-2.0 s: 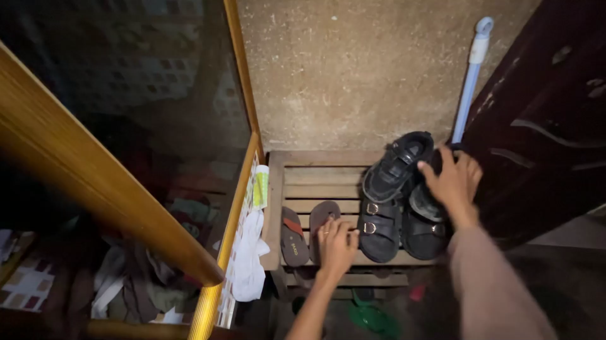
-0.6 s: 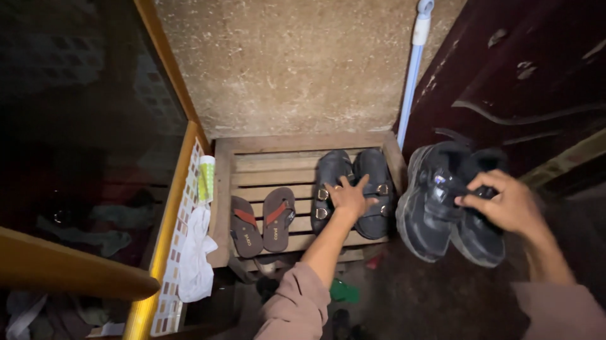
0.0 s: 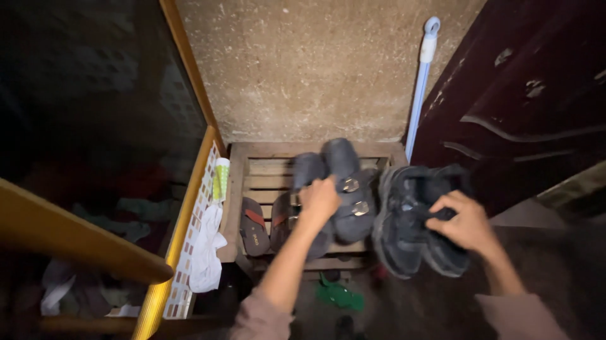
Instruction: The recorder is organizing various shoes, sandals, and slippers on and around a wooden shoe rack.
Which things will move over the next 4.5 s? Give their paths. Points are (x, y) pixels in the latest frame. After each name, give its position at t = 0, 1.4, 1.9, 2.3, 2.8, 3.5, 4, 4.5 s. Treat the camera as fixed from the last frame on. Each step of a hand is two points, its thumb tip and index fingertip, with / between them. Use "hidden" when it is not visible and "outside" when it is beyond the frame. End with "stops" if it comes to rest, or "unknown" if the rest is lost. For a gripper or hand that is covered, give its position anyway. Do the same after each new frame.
black sneaker: (401, 222) (256, 220) (253, 222) (255, 223) (257, 223) (255, 222) (247, 227) (254, 238)
black sneaker: (447, 222) (286, 204) (286, 208) (286, 208) (286, 208) (286, 208) (286, 208) (294, 225)
dark thin-strapped sandal: hidden (339, 182) (339, 182) (339, 182) (339, 188) (359, 300) outside hidden
dark thin-strapped sandal: hidden (374, 191) (375, 190) (380, 189) (380, 197) (380, 268) (412, 333) hidden
left hand: (330, 194)/(332, 183) (273, 212)/(281, 186) (294, 211)/(284, 198) (295, 207)/(284, 196) (297, 209)/(289, 197) (291, 207)/(277, 194) (285, 210)/(269, 197) (274, 231)/(264, 203)
right hand: (431, 224)/(435, 210) (279, 220)/(278, 193) (355, 188)/(363, 183) (373, 193)/(377, 189) (351, 188)/(359, 183) (389, 286)/(382, 277) (406, 338)/(417, 328) (288, 224)/(292, 193)

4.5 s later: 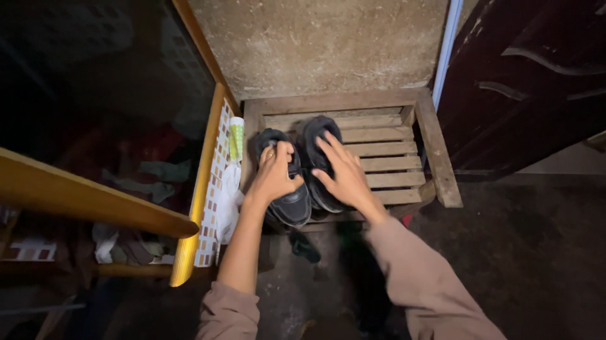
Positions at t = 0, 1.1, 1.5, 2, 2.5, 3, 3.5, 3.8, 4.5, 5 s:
black sneaker: (283, 179) (363, 165) (369, 173) (399, 156) stops
black sneaker: (326, 164) (418, 162) (412, 170) (403, 157) (378, 167) stops
black sandal with gold buckles: hidden (285, 181) (285, 181) (285, 181) (286, 166) (377, 137) (382, 160) (332, 162) (317, 163) (317, 157)
black sandal with gold buckles: hidden (324, 164) (324, 164) (324, 164) (319, 155) (401, 141) (410, 158) (371, 161) (354, 162) (351, 150)
brown flip-flop with red strap: hidden hidden hidden hidden hidden (283, 165) (290, 165) (299, 214) (285, 260) (298, 252)
brown flip-flop with red strap: hidden hidden hidden hidden hidden (315, 166) (320, 167) (322, 227) (317, 266) (332, 259)
left hand: (300, 177)/(290, 149) (378, 173)/(375, 153) (386, 166)/(379, 155) (323, 177)/(310, 157) (287, 192)/(277, 179) (310, 172)/(296, 160) (320, 168)/(312, 163) (329, 216)/(320, 203) (306, 263)/(306, 263) (321, 253)/(319, 253)
right hand: (315, 169)/(319, 138) (400, 163)/(406, 137) (398, 171)/(399, 152) (373, 153)/(374, 128) (288, 172)/(297, 159) (410, 120)/(400, 112) (417, 148)/(412, 145) (358, 162)/(364, 159) (325, 167)/(333, 154) (332, 153)/(342, 121)

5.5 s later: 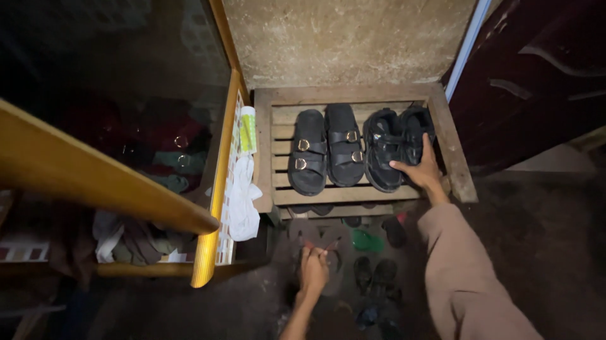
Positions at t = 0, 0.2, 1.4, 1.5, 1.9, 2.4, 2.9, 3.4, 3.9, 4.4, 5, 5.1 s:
black sneaker: (417, 140) (416, 148) (468, 125) stops
brown flip-flop with red strap: (303, 250) (313, 257) hidden hidden hidden hidden hidden hidden hidden hidden hidden hidden
brown flip-flop with red strap: (334, 257) (344, 267) hidden hidden hidden hidden hidden hidden hidden hidden hidden hidden
gray sandal with brown T-strap: hidden hidden (323, 213) (323, 213) (332, 213) (333, 215) (339, 228) (366, 275) (362, 292) (366, 316) (354, 330) (353, 327)
brown sandal with beige buckle strap: hidden hidden (380, 205) (380, 205) (378, 198) (375, 190) (385, 221) (398, 242) (396, 252) (405, 276) outside outside
left hand: (324, 254)/(320, 255) (333, 262)/(331, 263) (338, 227)/(334, 221) (333, 219)/(328, 213) (325, 201)/(307, 190) (326, 201)/(306, 191) (327, 200)/(311, 190) (350, 227)/(342, 224) (349, 234)/(341, 231) (347, 248)/(340, 246) (347, 304)/(339, 279) (347, 297)/(339, 274)
right hand: (392, 165)/(430, 135) (393, 183)/(428, 151) (354, 212)/(361, 200) (352, 206)/(358, 195) (342, 174)/(345, 161) (357, 175)/(348, 166) (375, 196)/(369, 186) (387, 214)/(387, 203) (391, 218)/(390, 208) (408, 246)/(404, 237) (387, 271)/(383, 271) (385, 246)/(383, 243)

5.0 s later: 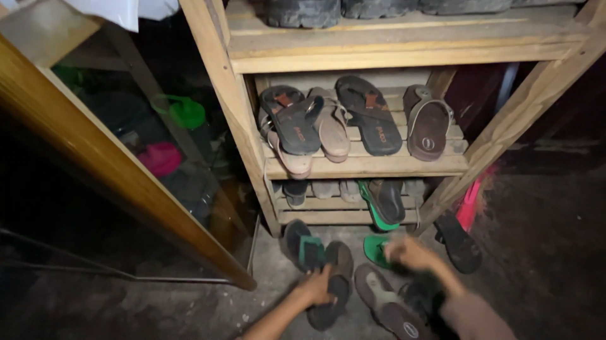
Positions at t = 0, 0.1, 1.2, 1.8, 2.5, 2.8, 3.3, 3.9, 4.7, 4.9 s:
gray sandal with brown T-strap: (331, 285) (329, 279) (295, 262) stops
gray sandal with brown T-strap: (387, 200) (387, 200) (348, 300) (348, 309) (346, 314) stops
brown sandal with beige buckle strap: (427, 125) (427, 125) (427, 125) (427, 125) (427, 125) (427, 125) (427, 125) (427, 125) (417, 121) (417, 153)
green flip-flop: (377, 210) (377, 210) (377, 207) (337, 266) stops
black Carvil flip-flop: (292, 119) (292, 119) (292, 119) (292, 119) (280, 112) (284, 115) (289, 109) (319, 301) (314, 314) (318, 316)
black Carvil flip-flop: (369, 115) (369, 115) (369, 115) (369, 115) (354, 103) (354, 106) (372, 99) (413, 303) (406, 308) (406, 308)
left hand: (337, 299)/(328, 266) (337, 289)/(328, 259) (318, 290)/(318, 283) (340, 286)/(330, 272) (300, 118)/(290, 113) (286, 115)/(268, 94) (282, 106)/(270, 98) (311, 300)/(307, 291) (327, 339)/(309, 331) (320, 336)/(301, 327)
right hand: (395, 257)/(390, 258) (393, 224)/(391, 220) (381, 200)/(395, 188) (399, 249)/(398, 240) (318, 106)/(345, 87) (345, 106)/(353, 91) (400, 72)/(402, 63) (409, 299)/(413, 285) (398, 115)/(403, 113) (443, 145)/(435, 138)

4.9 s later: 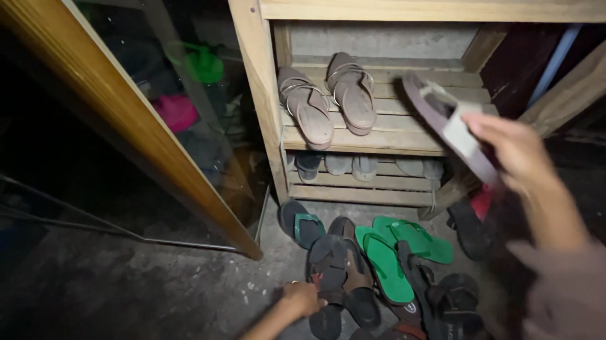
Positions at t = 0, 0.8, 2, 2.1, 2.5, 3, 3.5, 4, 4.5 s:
brown sandal with beige buckle strap: (453, 127) (425, 268) stops
black Carvil flip-flop: (327, 285) (326, 265) stops
pink heeled mule: (306, 109) (306, 109) (272, 61) (275, 77) (268, 85) (284, 83) stops
pink heeled mule: (351, 94) (351, 94) (351, 94) (351, 94) (351, 94) (330, 85) (318, 80) (320, 85) (320, 85)
left hand: (326, 305)/(308, 295) (340, 260)/(326, 252) (346, 132)/(334, 120) (345, 150)/(332, 126) (312, 161)/(293, 141) (302, 115)/(294, 101) (312, 108)/(303, 102) (310, 159)/(313, 138) (309, 239)/(307, 234)
right hand: (474, 126)/(466, 118) (383, 174)/(387, 156) (291, 71)/(306, 90) (278, 86)/(300, 98) (285, 94)/(303, 102) (333, 103)/(343, 94) (321, 101)/(335, 87) (361, 127)/(358, 122) (384, 185)/(381, 182)

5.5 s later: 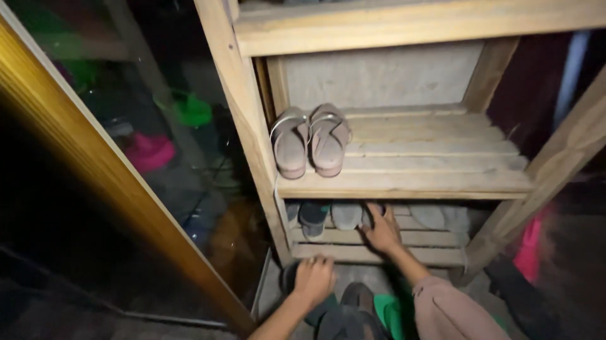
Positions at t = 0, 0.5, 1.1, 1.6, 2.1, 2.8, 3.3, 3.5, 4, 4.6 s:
light gray fabric sandal: (347, 215) (339, 222) (335, 240) (339, 238) (350, 249) (374, 265) (377, 263) (377, 267) stops
light gray fabric sandal: (376, 215) (376, 222) (424, 249) (426, 250) (439, 259) (399, 245) (402, 246) (403, 256) stops
dusty gray flat shoe: (456, 219) (456, 219) (456, 219) (456, 219) (456, 219) (456, 219) (456, 219) (463, 228) (451, 231) (478, 318)
left hand: (333, 275)/(329, 261) (351, 231)/(346, 212) (309, 278)/(322, 264) (354, 247)/(353, 236) (355, 261)/(365, 251) (383, 275)/(366, 251) (388, 270)/(366, 245) (384, 274)/(368, 250) (382, 281)/(366, 264) (383, 276)/(367, 260)
right hand: (361, 226)/(368, 198) (365, 239)/(375, 225) (451, 283)/(457, 266) (442, 277)/(450, 262) (468, 286)/(467, 272) (417, 288)/(407, 264) (397, 267)/(411, 236) (427, 228)/(449, 209) (414, 233)/(440, 215) (489, 317)/(499, 311)

